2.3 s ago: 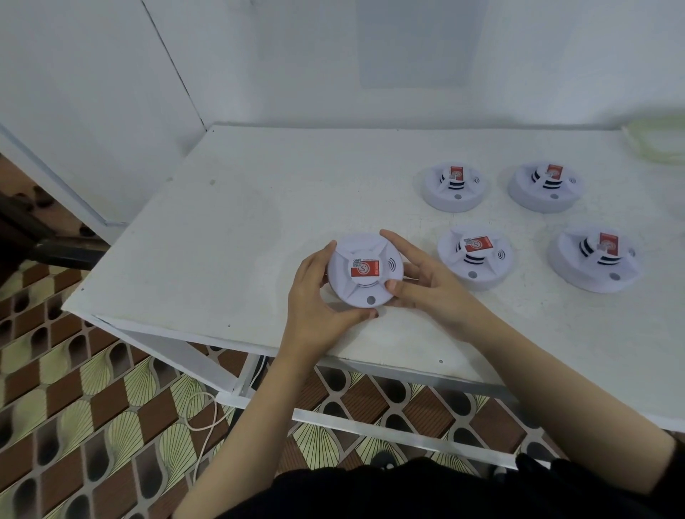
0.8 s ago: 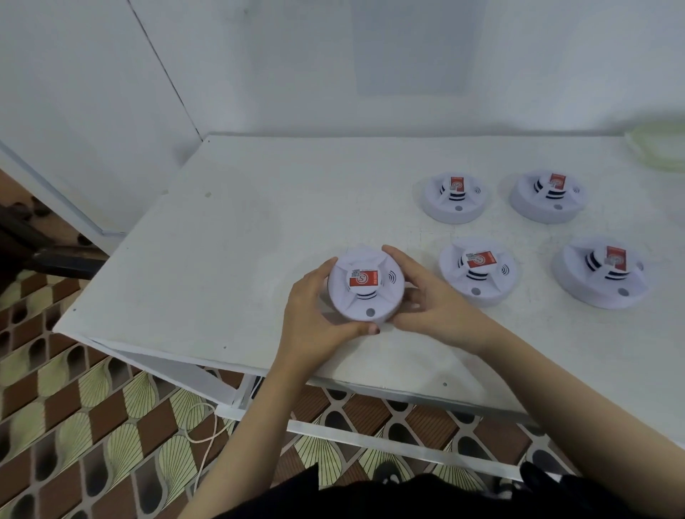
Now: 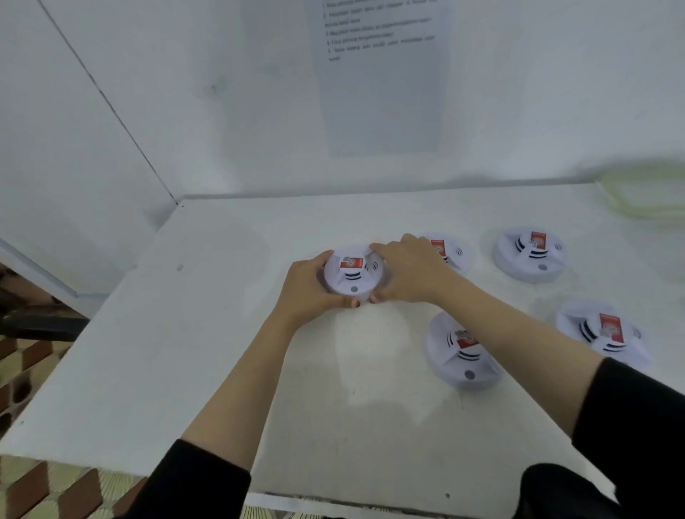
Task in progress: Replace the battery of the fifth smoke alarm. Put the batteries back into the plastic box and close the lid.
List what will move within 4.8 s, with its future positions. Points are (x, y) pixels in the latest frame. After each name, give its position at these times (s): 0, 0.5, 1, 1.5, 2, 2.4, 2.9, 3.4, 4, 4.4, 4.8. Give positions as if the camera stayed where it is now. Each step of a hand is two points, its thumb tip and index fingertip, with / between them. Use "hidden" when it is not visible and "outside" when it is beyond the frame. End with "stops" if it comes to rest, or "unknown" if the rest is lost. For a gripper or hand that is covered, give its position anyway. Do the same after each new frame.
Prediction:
large clear green-rimmed lid: (648, 189) (648, 189) (648, 189) (647, 193) outside outside outside outside outside outside outside
left hand: (366, 307)/(352, 269) (488, 248)/(468, 205) (659, 212)/(653, 184) (654, 189)/(660, 184) outside outside outside outside outside outside outside
right hand: (367, 295)/(371, 252) (550, 270)/(535, 245) outside outside outside outside outside outside outside outside outside

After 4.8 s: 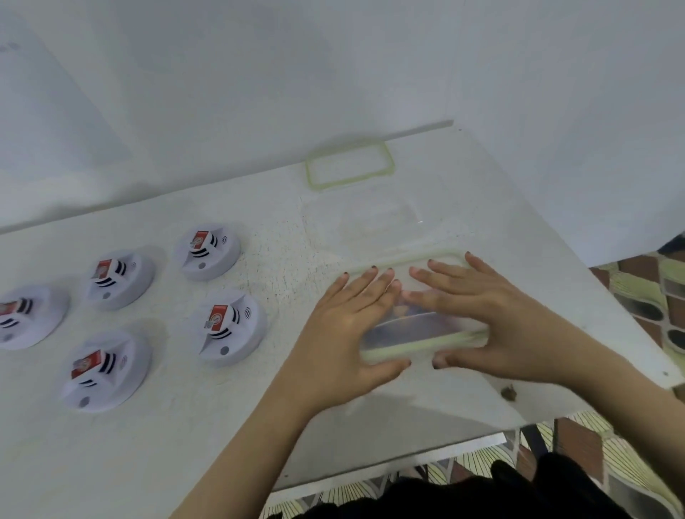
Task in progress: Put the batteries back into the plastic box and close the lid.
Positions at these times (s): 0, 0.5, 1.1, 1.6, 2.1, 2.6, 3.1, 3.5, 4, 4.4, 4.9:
large clear green-rimmed lid: (415, 306) (371, 340) (368, 340) (368, 363) (368, 351) (351, 347) (345, 347) (363, 342) (404, 312) (411, 293) (413, 292)
clear plastic box of batteries: (415, 322) (377, 339) (376, 333) (377, 355) (374, 349) (359, 348) (353, 348) (364, 345) (404, 324) (410, 308) (414, 303)
left hand: (407, 355)/(398, 280) (379, 419)/(372, 320) (370, 411)/(361, 333) (358, 423)/(359, 328) (353, 399)/(358, 320) (377, 440)/(371, 330) (362, 414)/(361, 329) (291, 328)/(285, 316) (349, 333)/(327, 284) (344, 290)/(323, 264) (306, 166)/(295, 163)
right hand: (427, 354)/(400, 282) (412, 425)/(406, 327) (394, 408)/(402, 347) (396, 407)/(394, 329) (402, 391)/(396, 334) (391, 415)/(387, 364) (402, 403)/(385, 364) (419, 373)/(443, 322) (487, 296)/(457, 264) (478, 264)/(454, 248) (404, 144)/(405, 145)

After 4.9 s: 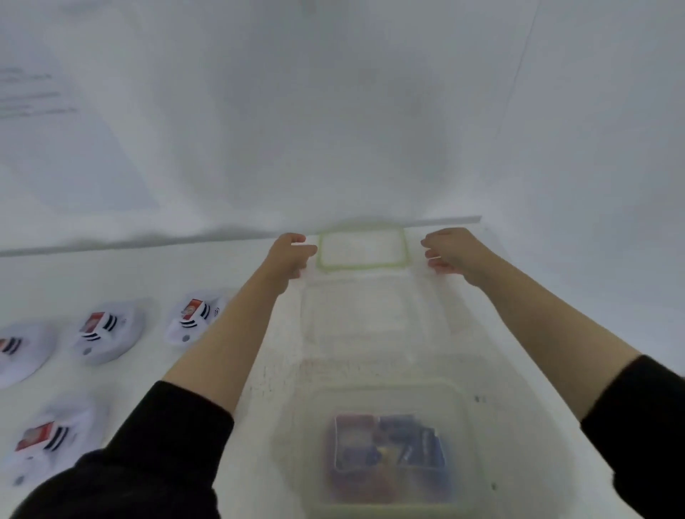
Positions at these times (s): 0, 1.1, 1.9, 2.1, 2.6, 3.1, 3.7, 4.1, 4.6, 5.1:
small clear green-rimmed lid: (363, 248) (370, 303) (376, 296) (375, 291) (378, 293) (379, 293) (369, 286) (363, 283) (378, 287) (371, 281)
small empty clear plastic box: (367, 311) (367, 311) (367, 311) (367, 311) (367, 311) (380, 306) (371, 301) (366, 298) (379, 302) (373, 296)
left hand: (315, 249)/(306, 241) (300, 301)/(301, 289) (319, 300)/(318, 285) (316, 294)/(315, 278) (344, 298)/(334, 256) (363, 330)/(359, 278) (311, 283)/(352, 261) (381, 336)/(370, 265) (327, 301)/(373, 269) (358, 316)/(366, 272)
right hand: (420, 244)/(421, 244) (458, 303)/(438, 287) (434, 288)/(430, 271) (432, 286)/(428, 266) (420, 298)/(419, 262) (400, 334)/(397, 280) (405, 330)/(382, 286) (384, 332)/(378, 291) (399, 324)/(388, 261) (396, 308)/(391, 272)

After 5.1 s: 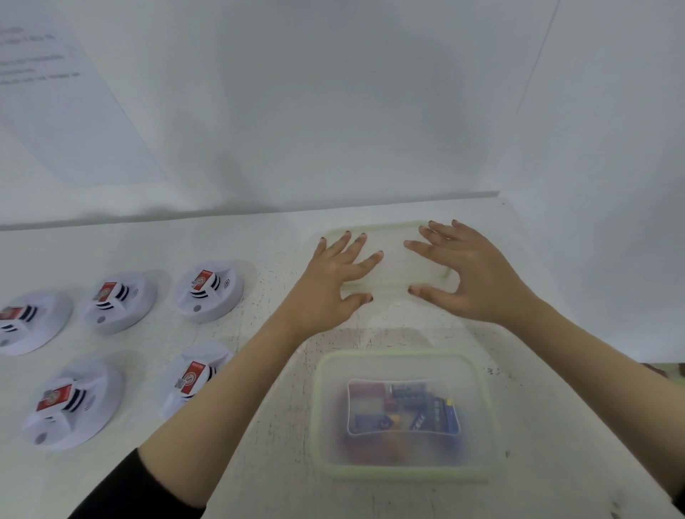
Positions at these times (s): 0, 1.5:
left hand: (371, 290)/(380, 245) (330, 258)/(325, 240)
right hand: (410, 281)/(406, 245) (451, 250)/(444, 219)

